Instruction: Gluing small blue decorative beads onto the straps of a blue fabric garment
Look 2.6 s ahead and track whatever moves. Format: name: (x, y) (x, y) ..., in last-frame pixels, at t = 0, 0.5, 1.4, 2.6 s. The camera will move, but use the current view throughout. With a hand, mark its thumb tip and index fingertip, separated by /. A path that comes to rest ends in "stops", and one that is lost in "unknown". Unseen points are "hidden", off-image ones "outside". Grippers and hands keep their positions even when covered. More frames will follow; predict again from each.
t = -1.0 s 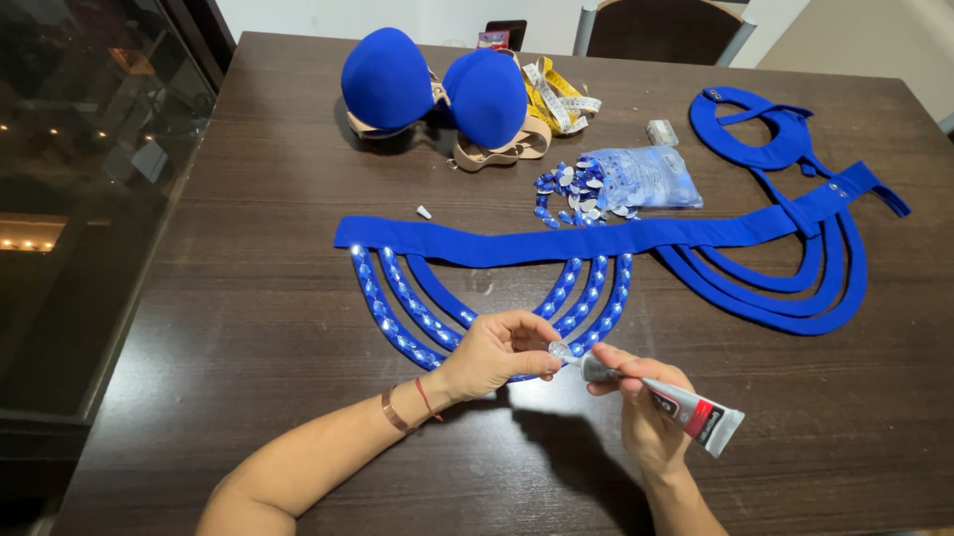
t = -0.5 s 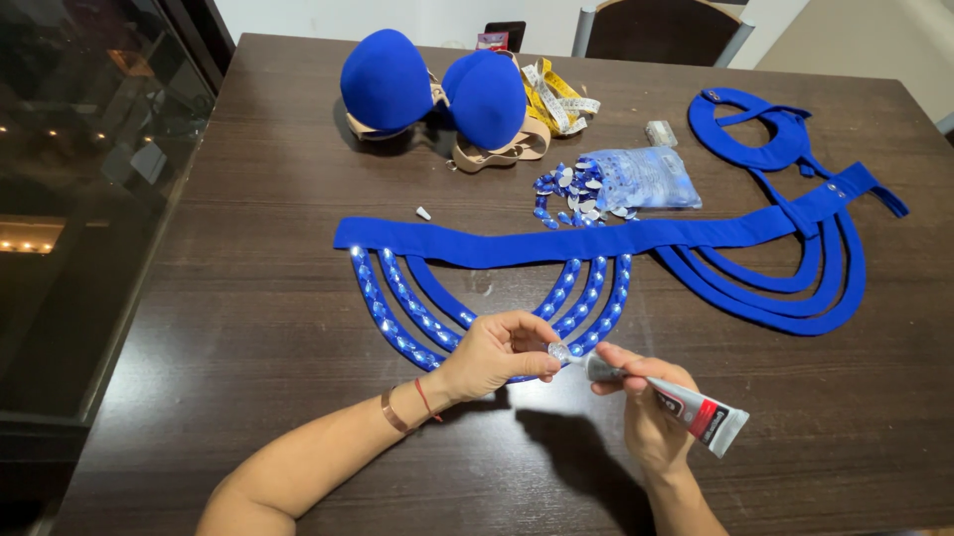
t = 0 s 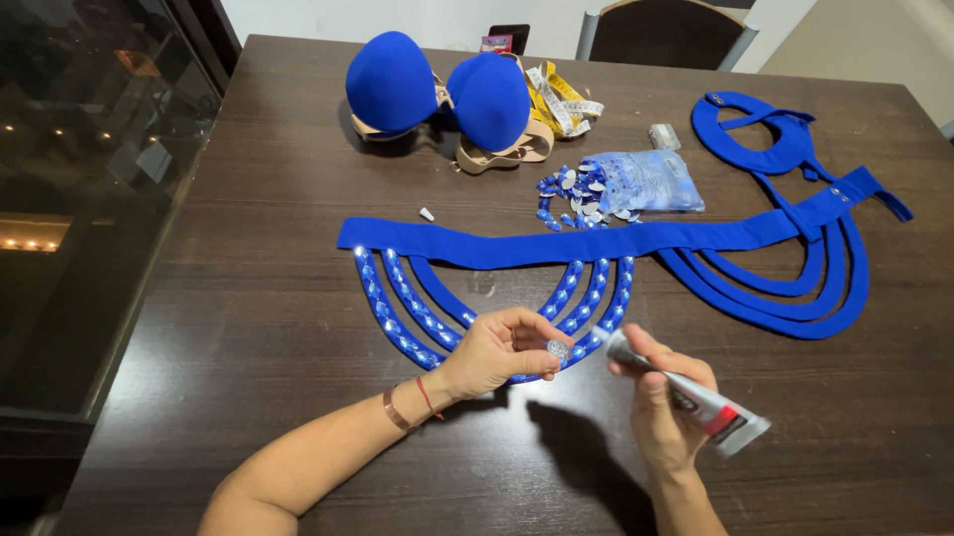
silver glue tube with red label: (690, 393) (610, 439) (685, 383) (674, 383)
left hand: (556, 365)/(556, 342) (554, 364)/(556, 347) (453, 313)/(466, 310) (444, 311)/(466, 301)
right hand: (652, 383)/(654, 361) (570, 413)/(570, 395) (642, 443)/(668, 360) (650, 429)/(680, 354)

